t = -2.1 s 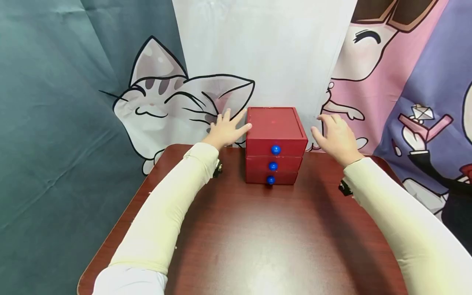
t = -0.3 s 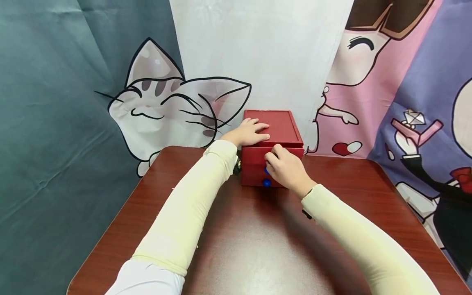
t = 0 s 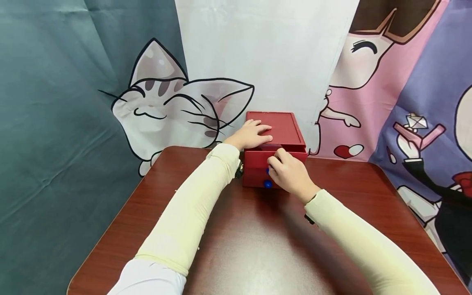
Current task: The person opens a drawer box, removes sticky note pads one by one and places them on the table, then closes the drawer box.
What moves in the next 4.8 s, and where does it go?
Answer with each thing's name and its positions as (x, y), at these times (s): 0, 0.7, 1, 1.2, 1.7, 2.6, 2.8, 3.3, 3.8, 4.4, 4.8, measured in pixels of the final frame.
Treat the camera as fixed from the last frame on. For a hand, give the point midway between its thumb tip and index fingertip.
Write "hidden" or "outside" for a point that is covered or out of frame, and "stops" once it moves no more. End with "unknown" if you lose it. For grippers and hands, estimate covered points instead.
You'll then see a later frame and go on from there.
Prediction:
red drawer with blue knob: (274, 158) (276, 160) (276, 161) (277, 162) (278, 164) (279, 169) stops
right hand: (270, 166) (271, 172) (271, 174) (271, 177) (272, 181) (273, 191) (273, 192) (271, 164) (268, 160) (268, 166) (268, 164)

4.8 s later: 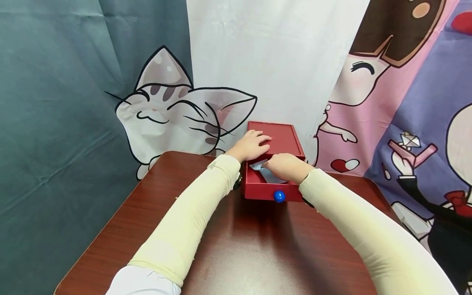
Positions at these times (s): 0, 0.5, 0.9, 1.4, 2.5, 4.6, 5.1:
light blue sticky note pad: (261, 166) (267, 165) (278, 162) (295, 154) (320, 149) hidden (314, 196)
right hand: (269, 172) (275, 167) (286, 162) (305, 154) (333, 157) (308, 194) (312, 150)

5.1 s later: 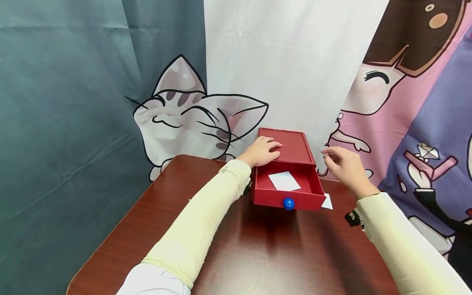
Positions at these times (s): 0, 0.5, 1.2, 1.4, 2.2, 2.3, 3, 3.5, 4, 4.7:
light blue sticky note pad: (285, 182) (285, 182) (284, 183) (284, 184) (283, 182) (284, 182) (283, 183) (282, 181) (283, 175) (307, 161)
right hand: (324, 157) (285, 187) (286, 187) (286, 188) (283, 188) (283, 187) (283, 185) (283, 182) (285, 174) (313, 161)

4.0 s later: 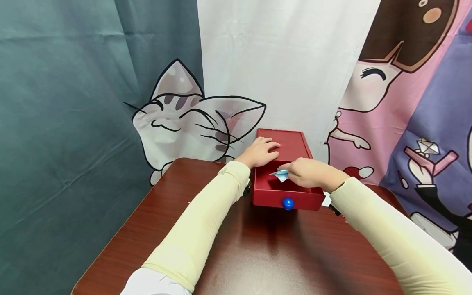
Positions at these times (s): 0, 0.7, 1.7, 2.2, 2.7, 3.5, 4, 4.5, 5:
light blue sticky note pad: (282, 175) (306, 160) (347, 163) (349, 177) (349, 189) (348, 202) stops
right hand: (283, 174) (310, 159) (350, 161) (352, 177) (353, 189) (352, 203) (352, 206) (349, 205) (349, 204)

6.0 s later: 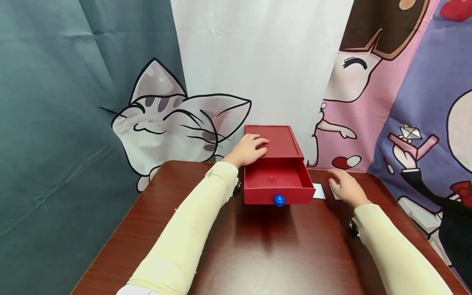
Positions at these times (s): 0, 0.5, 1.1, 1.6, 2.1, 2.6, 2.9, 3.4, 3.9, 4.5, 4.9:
red drawer with blue knob: (278, 182) (278, 182) (278, 182) (274, 181) (274, 178) (274, 176) (273, 173) (273, 170) (273, 168) stops
right hand: (329, 176) (307, 174) (274, 206) (267, 205) (266, 199) (267, 195) (266, 190) (267, 180) (268, 175) (267, 171) (267, 170)

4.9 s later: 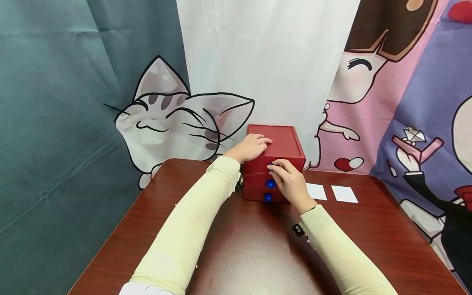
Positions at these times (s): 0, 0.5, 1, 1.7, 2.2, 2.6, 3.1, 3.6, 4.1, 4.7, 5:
red drawer with blue knob: (271, 182) (271, 182) (271, 182) (271, 182) (272, 186) (272, 187) (273, 187) (273, 188) (273, 189) stops
right hand: (269, 170) (276, 174) (266, 187) (268, 187) (270, 191) (270, 194) (271, 197) (271, 199) (271, 201) (272, 205) (272, 206)

